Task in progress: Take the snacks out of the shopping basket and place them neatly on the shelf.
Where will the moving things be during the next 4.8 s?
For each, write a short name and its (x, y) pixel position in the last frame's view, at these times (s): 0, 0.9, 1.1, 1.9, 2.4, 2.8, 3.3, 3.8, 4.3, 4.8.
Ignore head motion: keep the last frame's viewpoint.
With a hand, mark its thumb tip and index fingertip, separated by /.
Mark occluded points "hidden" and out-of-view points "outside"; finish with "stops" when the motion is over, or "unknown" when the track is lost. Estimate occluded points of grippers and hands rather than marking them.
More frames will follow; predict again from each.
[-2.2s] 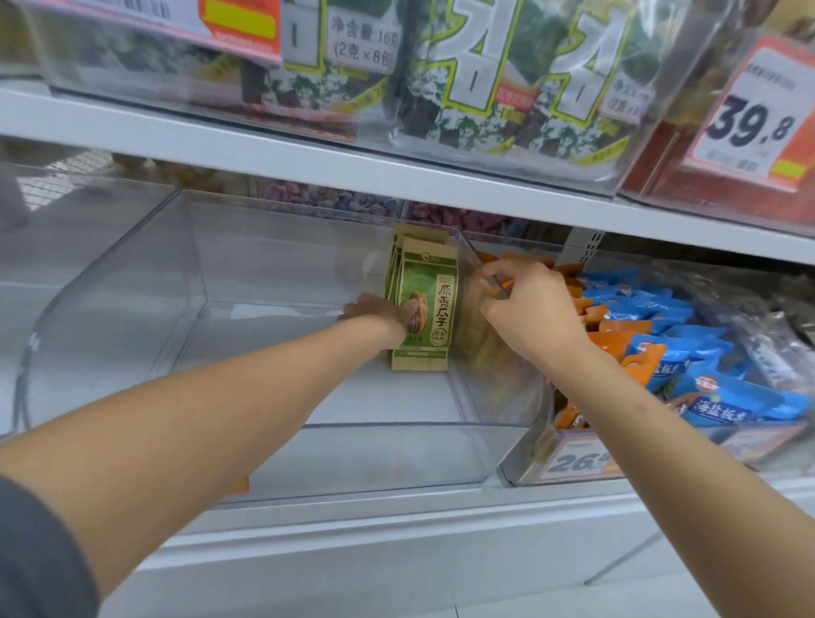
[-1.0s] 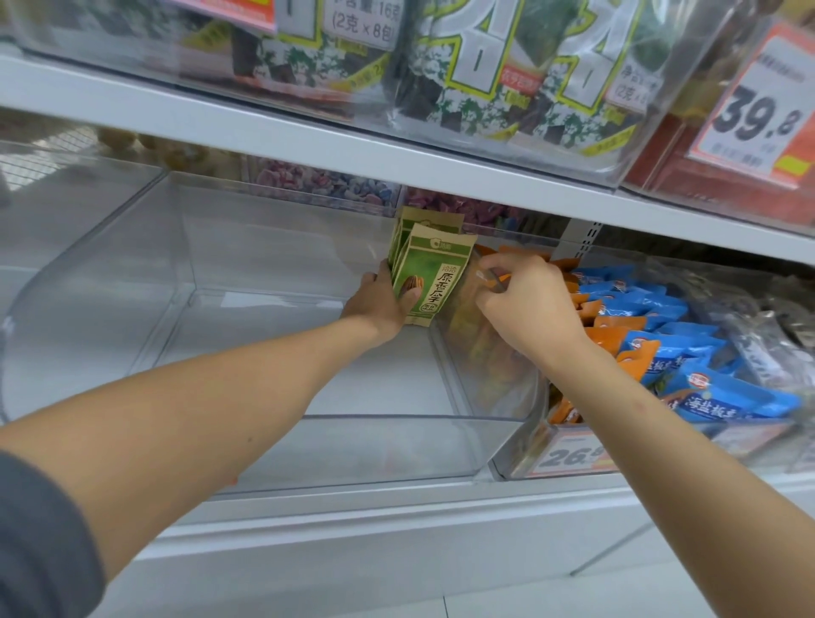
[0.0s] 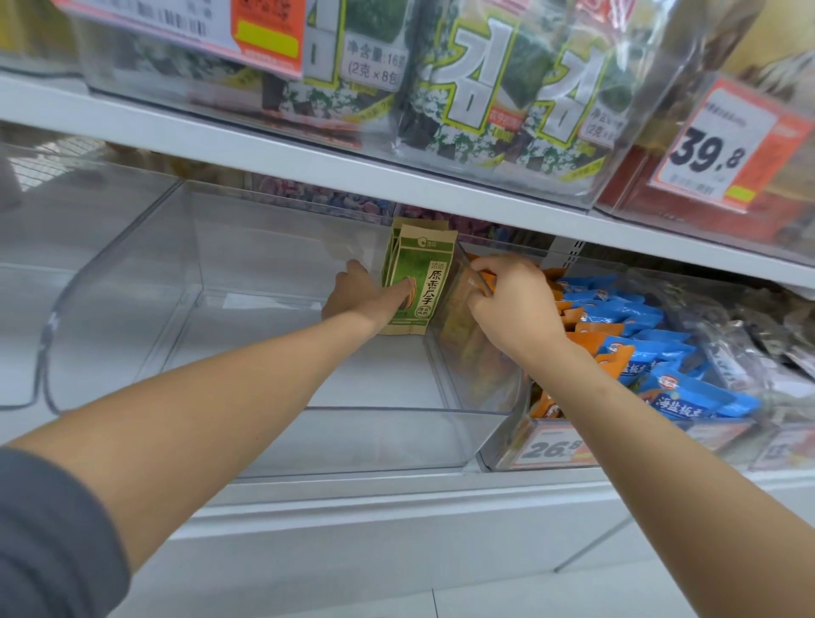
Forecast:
green sunflower seed packet: hidden outside outside outside outside (332, 446) (411, 291) (422, 298) (420, 291) (419, 291)
left hand: (413, 279)/(364, 274) outside outside outside outside (294, 422)/(292, 436) (375, 299)/(364, 286) (399, 304)/(393, 303) (387, 314)/(386, 312) (396, 313)/(386, 317)
right hand: (480, 287)/(474, 266) outside outside (264, 605)/(253, 609) (269, 594)/(277, 586) (372, 440)/(362, 430) (423, 301)/(432, 282) (448, 281)/(462, 244) (458, 268)/(461, 230) (451, 282)/(455, 224)

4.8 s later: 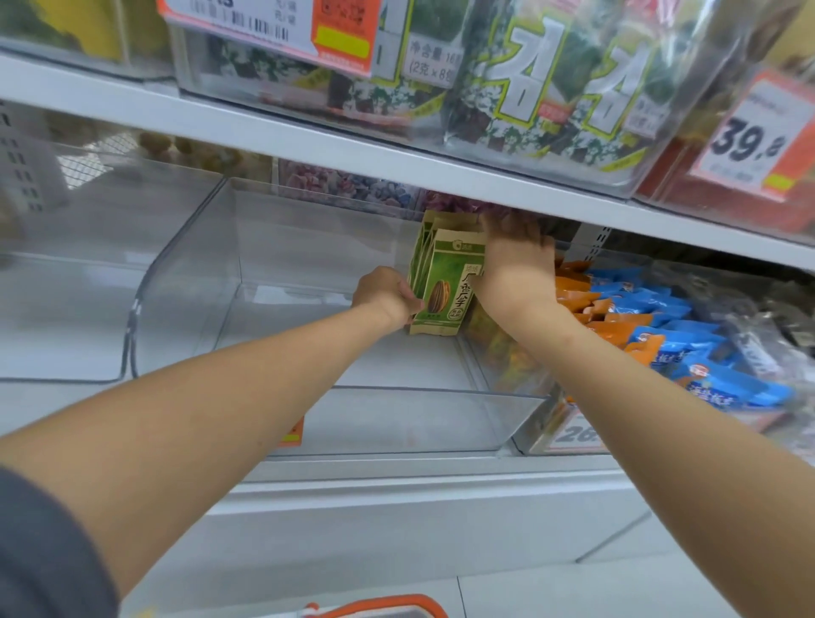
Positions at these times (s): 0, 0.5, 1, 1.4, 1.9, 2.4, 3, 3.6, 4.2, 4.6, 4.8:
red sunflower seed packet: outside outside outside outside outside (173, 566) outside outside outside outside outside
left hand: (427, 304)/(418, 308) (378, 352)/(362, 353) outside outside outside outside/(114, 581) outside outside outside outside outside
right hand: (482, 273)/(486, 217) (421, 354)/(421, 324) outside outside outside outside/(191, 579) outside outside outside outside outside

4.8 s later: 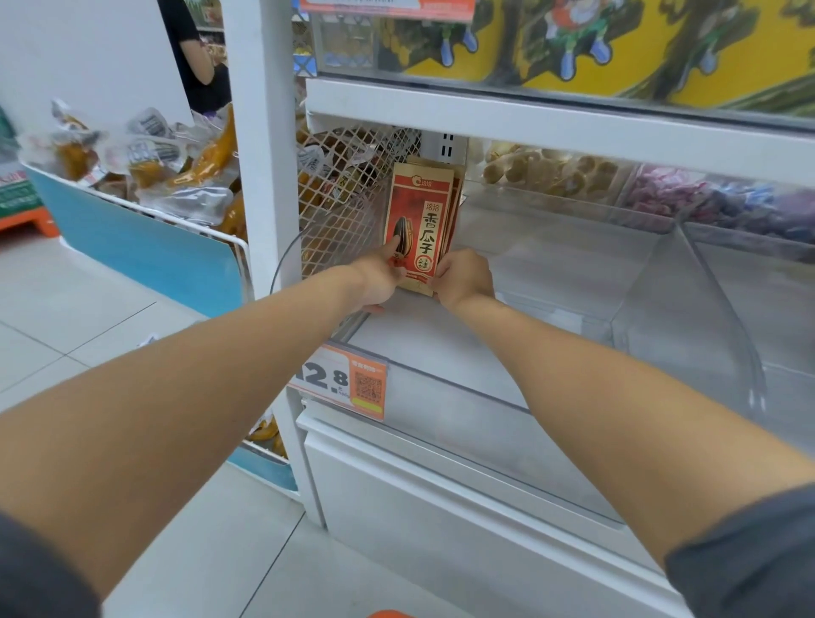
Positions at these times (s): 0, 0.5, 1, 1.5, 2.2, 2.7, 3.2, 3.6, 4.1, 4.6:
red sunflower seed packet: outside outside outside outside outside (613, 571) (445, 242) (418, 237) (415, 237) (409, 242)
left hand: (401, 271)/(394, 238) (423, 274)/(418, 264) (580, 513)/(583, 535) outside outside (608, 570)/(601, 536) (420, 226)/(428, 217) (400, 269)/(395, 213) (394, 273)/(390, 227) (399, 280)/(393, 227)
right hand: (437, 283)/(431, 283) (473, 278)/(470, 279) (669, 508)/(670, 516) outside outside outside (462, 282)/(469, 281) (425, 269)/(441, 266) (416, 273)/(434, 267) (427, 290)/(443, 274)

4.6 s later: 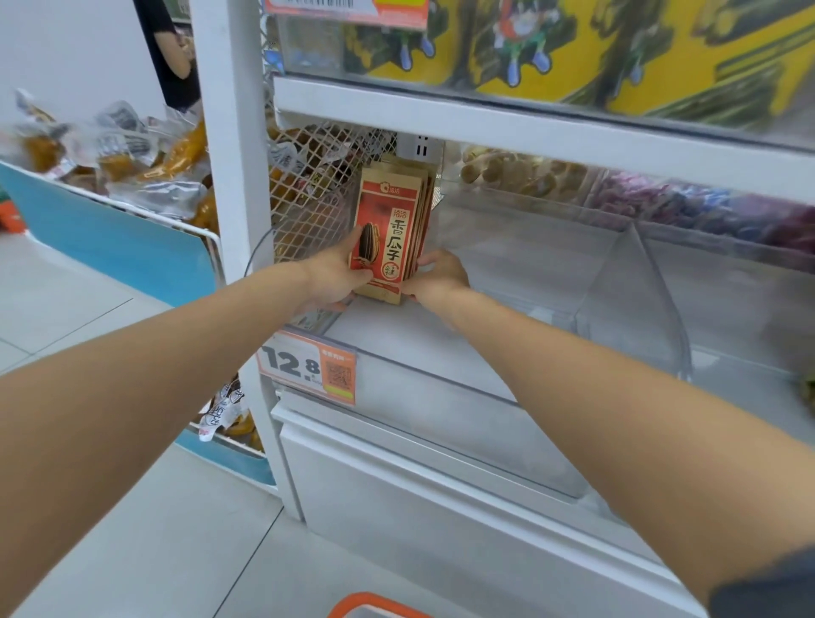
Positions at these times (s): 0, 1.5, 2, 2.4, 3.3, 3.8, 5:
red sunflower seed packet: (383, 237) (367, 320) (367, 320) (367, 320) (367, 320) (367, 320) hidden
red sunflower seed packet: hidden outside outside outside outside (443, 281) (378, 241)
left hand: (374, 274)/(368, 223) outside outside outside (545, 513)/(530, 502) (340, 224)/(355, 235) (352, 272)/(372, 228)
right hand: (401, 284)/(415, 268) outside outside outside outside/(567, 600) (433, 292)/(435, 289) (388, 268)/(419, 229)

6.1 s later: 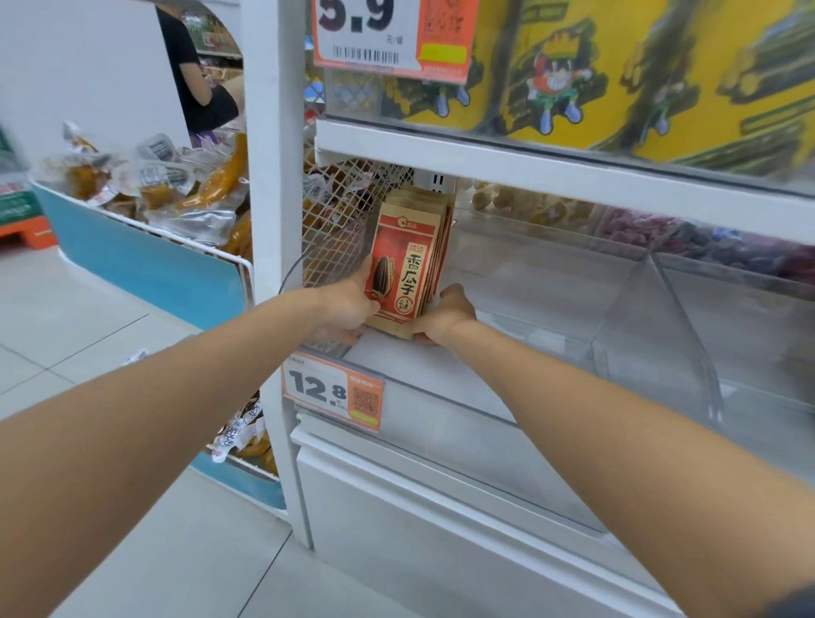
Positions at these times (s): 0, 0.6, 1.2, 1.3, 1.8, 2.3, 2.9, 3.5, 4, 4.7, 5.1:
red sunflower seed packet: (400, 270) (381, 345) stops
left hand: (383, 309)/(379, 256) (424, 325)/(422, 327) outside outside outside outside outside outside outside outside outside
right hand: (397, 330)/(433, 299) (453, 329)/(467, 303) outside outside outside outside outside outside outside outside outside

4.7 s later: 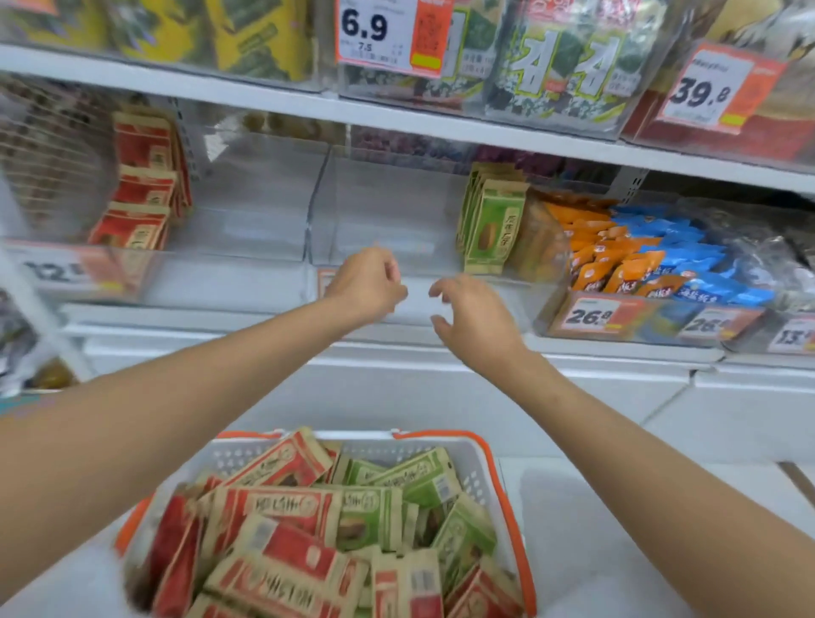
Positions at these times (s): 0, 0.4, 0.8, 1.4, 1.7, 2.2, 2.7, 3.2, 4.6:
red sunflower seed packet: (407, 586) (407, 586) outside (312, 474) (281, 436) (222, 315) (116, 167) (100, 217) (115, 181)
left hand: (397, 292)/(392, 290) (328, 452)/(326, 456) (334, 494)/(333, 499) (322, 436)/(335, 460) (289, 442)/(296, 420) (224, 317)/(236, 300) (108, 163)/(105, 151) (91, 216)/(110, 229) (116, 190)/(95, 139)
right hand: (438, 318)/(434, 295) (404, 492)/(399, 491) (406, 584)/(426, 562) (339, 497)/(337, 486) (334, 444)/(355, 405) (266, 327)/(278, 316) (149, 182)/(170, 176) (137, 247)/(145, 237) (131, 223)/(164, 189)

